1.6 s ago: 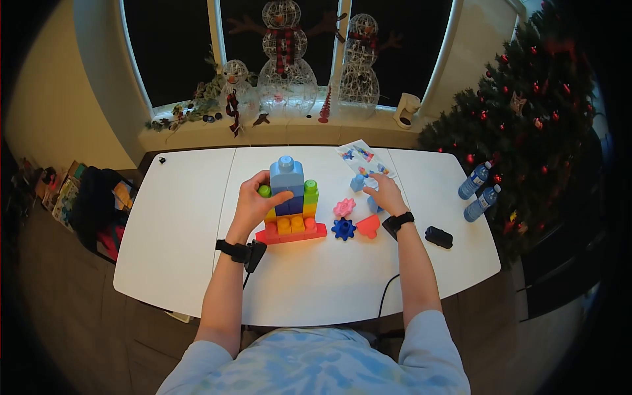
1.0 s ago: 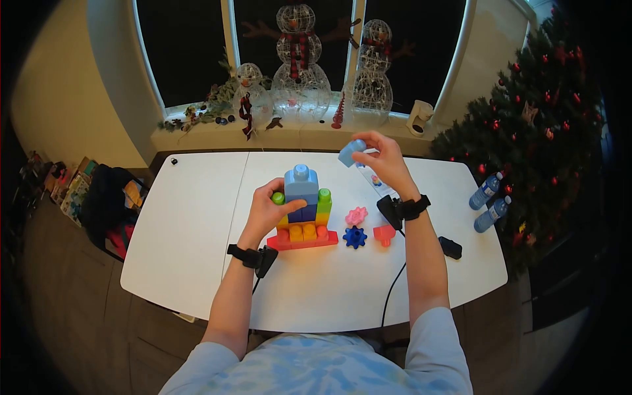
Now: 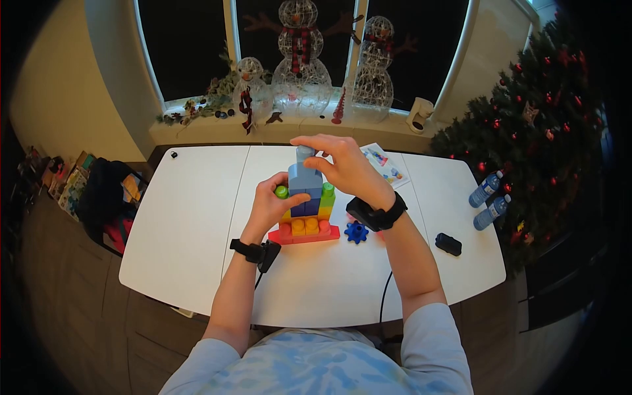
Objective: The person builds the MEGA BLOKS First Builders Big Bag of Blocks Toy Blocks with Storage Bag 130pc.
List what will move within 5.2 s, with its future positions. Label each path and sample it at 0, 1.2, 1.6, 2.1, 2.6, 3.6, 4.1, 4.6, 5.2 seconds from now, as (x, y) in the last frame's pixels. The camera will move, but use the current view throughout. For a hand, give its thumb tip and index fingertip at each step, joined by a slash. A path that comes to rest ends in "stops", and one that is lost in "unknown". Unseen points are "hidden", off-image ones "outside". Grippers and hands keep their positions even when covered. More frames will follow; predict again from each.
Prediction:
multicolored block tower with red base: (305, 207) (302, 187) stops
light blue single-stud block: (306, 155) (305, 132) stops
light blue axle block: (389, 208) (389, 208) (391, 212) (407, 200) (380, 197) (325, 217) (303, 227) stops
dark blue gear: (357, 232) (357, 232) (357, 232) (362, 235) (343, 234) (310, 223) (293, 231) stops
left hand: (307, 196)/(299, 178) (287, 223)/(280, 201) (285, 231)/(273, 203) (358, 243)/(362, 225) (347, 247)/(343, 225) (317, 240)/(309, 204) (303, 241)/(295, 212) (297, 250)/(291, 217) (359, 219)/(374, 199)
right hand: (309, 158)/(294, 138) (384, 210)/(388, 190) (387, 219)/(388, 201) (405, 195)/(408, 180) (384, 193)/(383, 177) (324, 228)/(322, 195) (335, 217)/(338, 184) (452, 197)/(453, 177) (391, 232)/(375, 220)

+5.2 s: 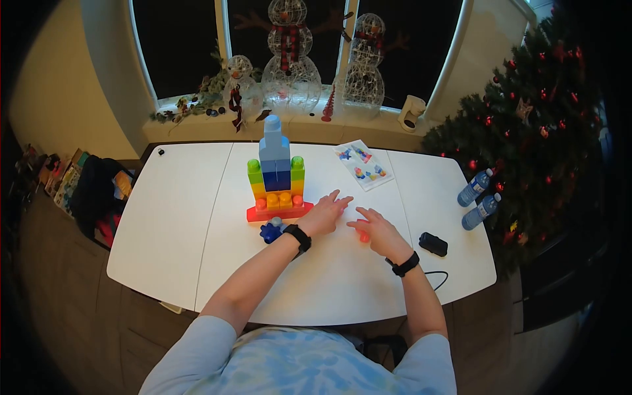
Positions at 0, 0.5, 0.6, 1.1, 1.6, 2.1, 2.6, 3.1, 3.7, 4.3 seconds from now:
pink gear: (339, 214) (341, 219) (340, 225) (302, 234) (295, 229) (284, 230) (288, 231) (288, 233) (299, 237) (313, 240)
coral axle block: (363, 234) (366, 230) (368, 229) (335, 222) (306, 229) (295, 228) (301, 224) (302, 225) (304, 226) (311, 228)
left hand: (337, 216)/(352, 195) (338, 227)/(347, 209) (337, 234)/(345, 213) (308, 250)/(305, 219) (301, 242)/(295, 214) (297, 243)/(287, 205) (298, 249)/(291, 205) (300, 251)/(293, 205) (303, 249)/(298, 209) (274, 245)/(274, 214)
right hand: (369, 230)/(351, 218) (376, 231)/(363, 217) (375, 232)/(366, 215) (338, 220)/(335, 207) (316, 222)/(306, 215) (309, 225)/(303, 207) (304, 229)/(305, 201) (305, 230)/(307, 201) (296, 236)/(301, 213) (311, 238)/(311, 221)

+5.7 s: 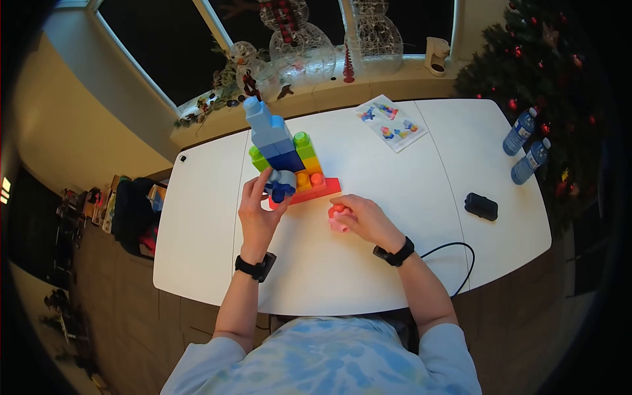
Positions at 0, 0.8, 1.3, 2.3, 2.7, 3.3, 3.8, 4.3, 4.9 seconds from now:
multicolored block tower with red base: (285, 162) (285, 162) (285, 162) (285, 162) (285, 162) (285, 162) (285, 162) (285, 162) (296, 134)
pink gear: (339, 221) (340, 224) (318, 187) (308, 186) stops
coral axle block: (341, 210) (340, 213) (320, 174) (306, 174) stops
left hand: (288, 197)/(271, 166) (292, 205)/(276, 169) (288, 210)/(271, 171) (286, 204)/(270, 173) (286, 205)/(271, 173) (286, 207)/(268, 172) (288, 195)/(251, 148) (279, 216)/(260, 187) (302, 202)/(276, 166)
right hand: (336, 215)/(335, 201) (338, 216)/(336, 203) (310, 183)/(318, 166) (306, 174)/(303, 164) (299, 168)/(298, 165) (306, 168)/(301, 162) (312, 159)/(294, 132) (347, 185)/(335, 163) (339, 173)/(338, 157)

